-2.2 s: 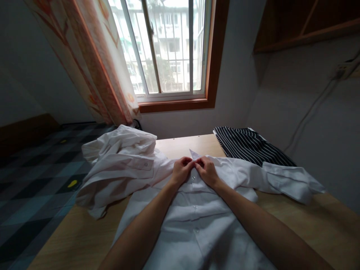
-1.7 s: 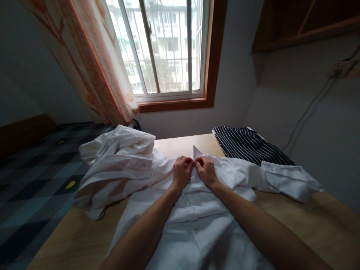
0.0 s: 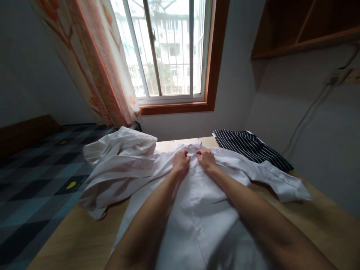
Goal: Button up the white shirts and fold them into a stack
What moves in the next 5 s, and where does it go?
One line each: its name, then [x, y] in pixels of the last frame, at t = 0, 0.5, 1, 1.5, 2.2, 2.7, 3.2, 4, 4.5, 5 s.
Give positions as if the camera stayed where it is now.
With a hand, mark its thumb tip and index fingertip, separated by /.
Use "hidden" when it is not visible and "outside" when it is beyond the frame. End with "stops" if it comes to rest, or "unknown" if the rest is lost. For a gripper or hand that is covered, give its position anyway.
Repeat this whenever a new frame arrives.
white button-up shirt: [196, 199] [193, 197] [192, 196] [193, 195] [192, 195] [194, 201] [195, 207] stops
left hand: [188, 157]/[189, 155] [187, 160]/[186, 158] [184, 160]/[189, 156] [188, 155]/[190, 156] [184, 153]/[183, 154] [184, 159]/[184, 158] [189, 172]/[190, 173] [191, 172]/[191, 173] [192, 172]/[192, 172] [192, 172]/[194, 171]
right hand: [198, 156]/[196, 154] [190, 159]/[191, 160] [190, 157]/[191, 159] [191, 156]/[191, 158] [196, 152]/[195, 154] [196, 152]/[196, 154] [194, 168]/[193, 167] [195, 172]/[194, 171] stops

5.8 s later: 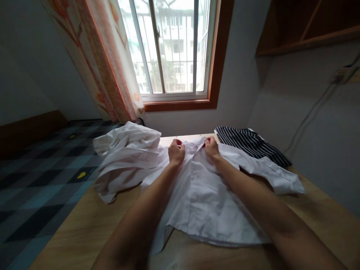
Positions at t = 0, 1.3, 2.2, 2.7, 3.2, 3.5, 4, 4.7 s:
left hand: [184, 146]/[183, 146] [197, 164]/[195, 165] [197, 164]/[196, 163] [180, 157]/[183, 154] [194, 172]/[192, 172] [194, 172]/[191, 171] [194, 172]/[191, 172] [196, 172]/[196, 172]
right hand: [206, 140]/[206, 141] [196, 165]/[196, 166] [197, 163]/[196, 164] [204, 155]/[203, 159] [204, 156]/[206, 150] [197, 170]/[196, 172] stops

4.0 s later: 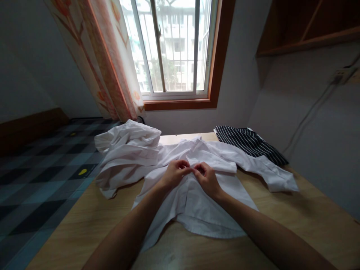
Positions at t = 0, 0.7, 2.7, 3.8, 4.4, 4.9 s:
white button-up shirt: [193, 186] [194, 186] [134, 126] [138, 142] [134, 140] [134, 140]
black pinstriped shirt: [248, 144] [248, 144] [248, 144] [245, 147] [221, 162] [219, 186]
left hand: [193, 169]/[190, 170] [195, 170]/[195, 170] [119, 111]/[120, 110] [128, 134]/[125, 124] [201, 168]/[202, 167] [215, 239]/[209, 229]
right hand: [194, 169]/[194, 171] [195, 168]/[195, 171] [195, 194]/[190, 175] [252, 146]/[252, 149] [228, 172]/[230, 159] [240, 189]/[242, 192]

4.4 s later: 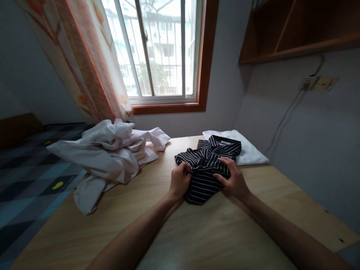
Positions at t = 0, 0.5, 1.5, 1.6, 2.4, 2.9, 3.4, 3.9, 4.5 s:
black pinstriped shirt: [207, 167] [207, 190] [179, 200] [180, 201] [183, 205] [183, 204] [184, 206] [184, 203] [183, 202]
left hand: [190, 173]/[190, 172] [203, 248]/[197, 237] [131, 169]/[132, 163] [146, 166]/[149, 159] [191, 167]/[189, 166] [188, 163]/[187, 163] [189, 165]/[189, 163] stops
right hand: [216, 175]/[217, 162] [228, 192]/[230, 194] [251, 165]/[251, 163] [247, 159]/[246, 156] [195, 161]/[195, 162] [193, 164]/[192, 164] stops

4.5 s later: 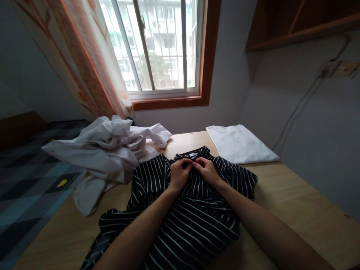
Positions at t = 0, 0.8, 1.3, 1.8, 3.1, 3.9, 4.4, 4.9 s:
black pinstriped shirt: [186, 205] [187, 206] [178, 187] [193, 202] [192, 200] [194, 197] stops
left hand: [191, 163]/[193, 162] [181, 209]/[173, 198] [111, 176]/[120, 173] unknown
right hand: [193, 163]/[194, 164] [224, 199]/[218, 183] [254, 156]/[248, 156] [244, 149]/[243, 142] [204, 151]/[204, 153] [204, 149]/[203, 151] [201, 151]/[200, 151] [197, 155]/[196, 156]

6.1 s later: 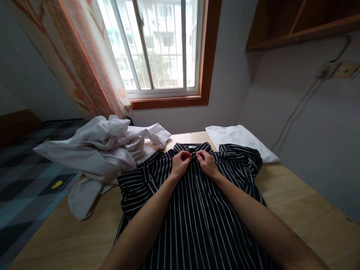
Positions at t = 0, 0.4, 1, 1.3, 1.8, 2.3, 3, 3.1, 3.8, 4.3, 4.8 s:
black pinstriped shirt: [194, 202] [194, 202] [196, 209] [197, 210] [195, 208] [194, 208] [197, 210] [198, 212] [196, 209] [195, 209] [192, 206]
left hand: [191, 157]/[192, 156] [192, 160]/[192, 160] [199, 170]/[197, 170] [196, 168]/[195, 168] [196, 168]/[194, 169] [197, 167]/[197, 167] [185, 162]/[186, 163] [185, 162]/[186, 163] [197, 177]/[190, 170] [185, 169]/[187, 165] [154, 173]/[142, 168]
right hand: [198, 154]/[196, 156] [200, 152]/[199, 155] [203, 150]/[202, 153] [199, 162]/[199, 163] [199, 167]/[197, 169] [201, 167]/[200, 168] [209, 158]/[208, 161] [209, 157]/[209, 160] [198, 165]/[198, 162] [201, 166]/[200, 160] [224, 168]/[231, 153]

